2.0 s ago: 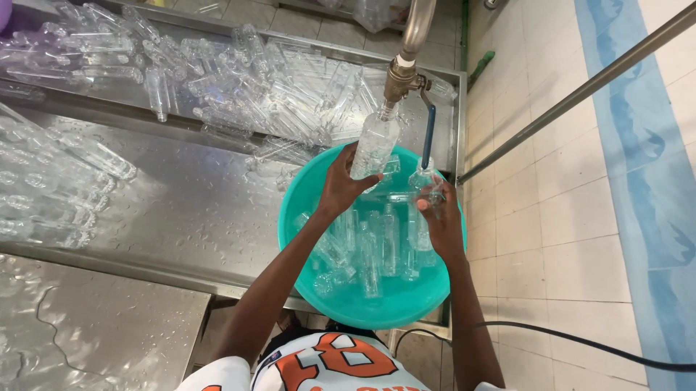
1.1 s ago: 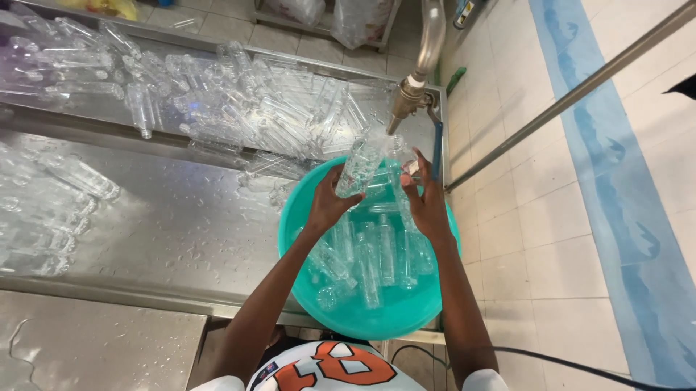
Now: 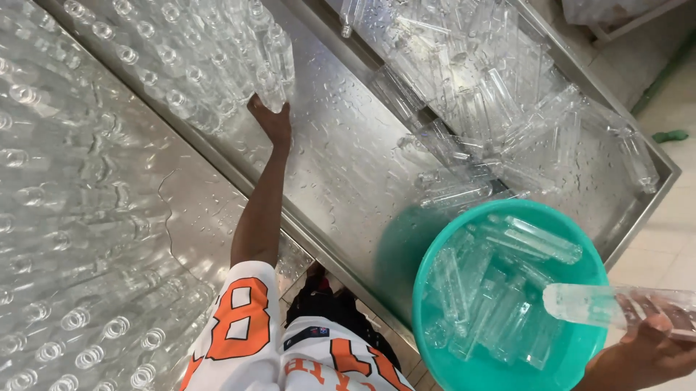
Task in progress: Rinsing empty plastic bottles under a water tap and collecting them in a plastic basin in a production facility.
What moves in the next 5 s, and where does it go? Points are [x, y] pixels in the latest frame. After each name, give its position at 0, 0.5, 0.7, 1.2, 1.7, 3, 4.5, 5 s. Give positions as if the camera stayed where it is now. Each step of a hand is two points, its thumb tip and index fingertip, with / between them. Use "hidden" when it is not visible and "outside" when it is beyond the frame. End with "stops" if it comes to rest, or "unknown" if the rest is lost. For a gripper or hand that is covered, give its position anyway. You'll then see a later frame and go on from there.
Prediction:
clear plastic bottle: [620, 307] [622, 312] [625, 314] [615, 299] [620, 299] [620, 223] [574, 279] [573, 308]
left hand: [286, 98]/[254, 90] [280, 100]/[259, 102] [281, 105]/[262, 106] [467, 228]/[453, 214] [530, 269]/[515, 251] [487, 272]/[480, 258] outside outside
right hand: [660, 310]/[674, 311] [650, 314]/[689, 312] [650, 313]/[685, 314] [634, 298]/[690, 298] [629, 296]/[680, 286] [650, 205]/[627, 215] [587, 259]/[572, 254] [568, 290]/[560, 281]

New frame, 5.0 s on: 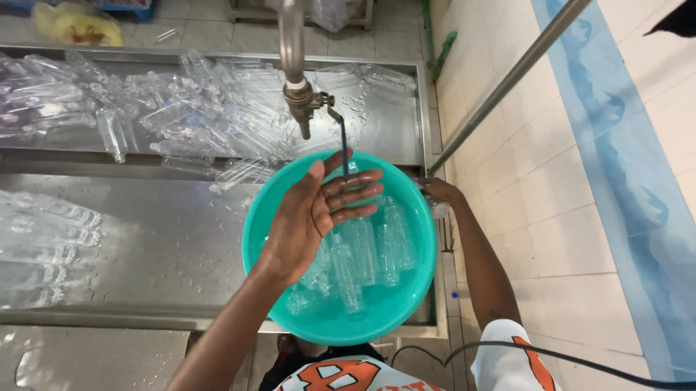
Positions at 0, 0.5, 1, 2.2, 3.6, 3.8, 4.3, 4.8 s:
clear plastic bottle: [433, 195] [435, 163] [439, 151] [111, 184] hidden hidden hidden hidden
clear plastic bottle: [333, 173] [333, 173] [333, 173] [333, 173] [333, 173] [333, 173] [353, 186] [334, 172]
blue tap lever handle: [344, 147] [381, 128] [381, 128] [381, 128] [381, 128] [381, 128] [358, 99] [367, 110]
left hand: [321, 172]/[352, 158] [292, 278]/[294, 269] [293, 277]/[300, 274] [100, 178]/[123, 176] [286, 218]/[292, 208] [317, 218]/[313, 198] [335, 205]/[329, 179] [341, 153]/[329, 131]
right hand: [415, 187]/[413, 185] [434, 150]/[436, 146] [448, 147]/[420, 148] [260, 273]/[261, 241] [347, 240]/[345, 223] [424, 191]/[426, 177] [349, 180]/[353, 127] [368, 150]/[362, 123]

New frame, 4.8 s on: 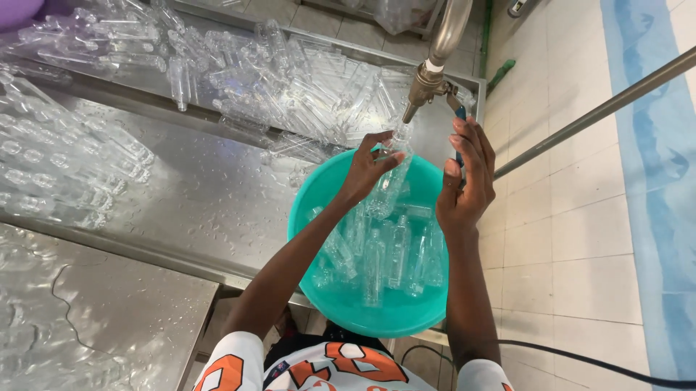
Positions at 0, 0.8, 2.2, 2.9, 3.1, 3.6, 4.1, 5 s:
clear plastic bottle: [389, 174] [390, 168] [393, 165] [394, 161] [394, 162] [395, 161] [403, 153] [394, 155]
clear plastic bottle: [434, 254] [434, 254] [434, 254] [434, 254] [434, 254] [434, 254] [437, 233] [438, 198]
blue tap lever handle: [460, 125] [452, 142] [454, 134] [453, 141] [455, 135] stops
left hand: [401, 158]/[391, 133] [405, 145]/[397, 119] [406, 171]/[399, 142] [405, 169]/[397, 138] stops
right hand: [453, 162]/[452, 136] [430, 174]/[455, 152] [447, 149]/[454, 122] [472, 167]/[466, 139] [444, 159]/[454, 130] [446, 203]/[459, 190] [428, 239]/[455, 215] [426, 205]/[459, 168]

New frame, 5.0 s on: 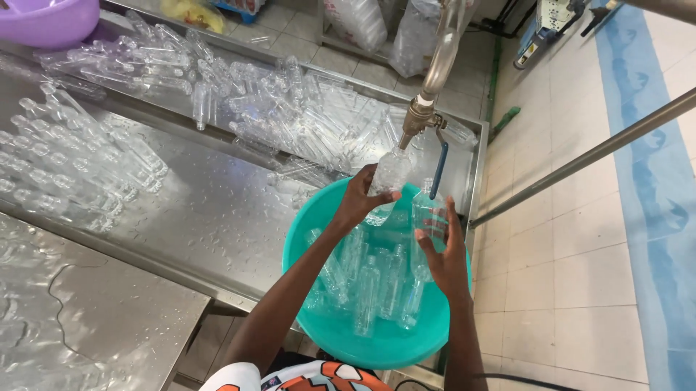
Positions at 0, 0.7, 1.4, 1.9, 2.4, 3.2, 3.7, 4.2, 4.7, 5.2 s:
clear plastic bottle: [388, 182] [373, 183] [164, 203] [124, 185] [124, 185] hidden hidden hidden hidden hidden
clear plastic bottle: [427, 226] [405, 192] [354, 195] hidden hidden [383, 167] [394, 168] [393, 172] stops
clear plastic bottle: [393, 282] [393, 282] [393, 282] [393, 282] [393, 282] [393, 282] [406, 260] [451, 233] [456, 195] [429, 209]
left hand: [400, 199]/[390, 168] [384, 203]/[376, 170] [188, 203]/[159, 202] [149, 187]/[119, 196] [160, 185]/[118, 194] [401, 209]/[387, 177] [403, 205]/[386, 173] stops
right hand: [417, 233]/[451, 200] [408, 207]/[436, 175] [400, 194]/[426, 184] unknown

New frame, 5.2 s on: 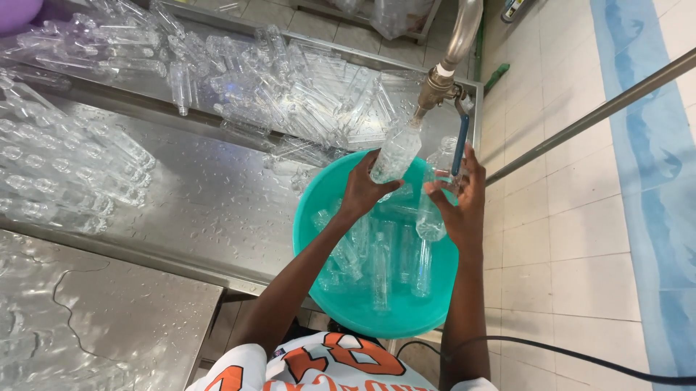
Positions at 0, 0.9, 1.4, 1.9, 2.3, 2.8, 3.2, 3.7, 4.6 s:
clear plastic bottle: [396, 155] [220, 195] [100, 224] [93, 210] [93, 210] hidden hidden hidden hidden
clear plastic bottle: [439, 190] [398, 172] [402, 180] [420, 183] [389, 175] [394, 154] [389, 155] [392, 164] [388, 157]
clear plastic bottle: [380, 272] [380, 272] [380, 272] [380, 272] [380, 272] [380, 272] [380, 272] [383, 258] [439, 196]
left hand: [404, 183]/[385, 149] [249, 198]/[213, 195] [132, 219]/[94, 236] [132, 209]/[93, 221] [159, 195]/[107, 221] [399, 192]/[375, 144] [394, 181]/[377, 145] [398, 179]/[378, 145] [405, 172]/[383, 139]
right hand: [429, 183]/[467, 146] [409, 162]/[441, 143] [418, 163]/[432, 158] [439, 166]/[444, 170] [401, 168]/[417, 150] [381, 160]/[425, 139] [416, 181]/[420, 172] [372, 247]/[400, 223] [427, 191]/[459, 162]

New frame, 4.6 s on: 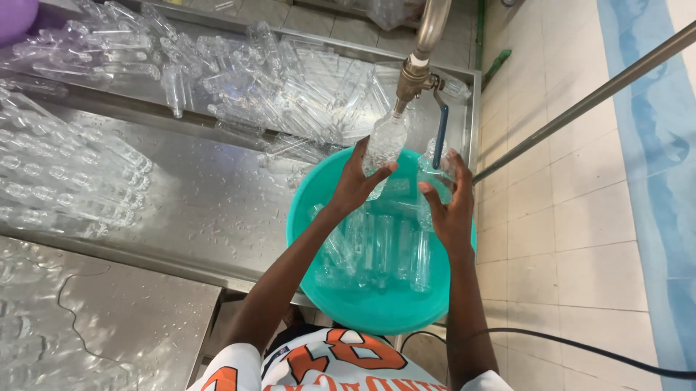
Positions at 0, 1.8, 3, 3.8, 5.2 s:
clear plastic bottle: [383, 150] [118, 223] hidden hidden hidden
clear plastic bottle: [433, 187] hidden [402, 135] [401, 129] [268, 170]
clear plastic bottle: hidden hidden hidden [440, 181] [415, 154]
left hand: [400, 164]/[377, 131] [135, 215]/[97, 233] [417, 163]/[390, 126] [416, 151]/[386, 116] [297, 178]/[268, 162]

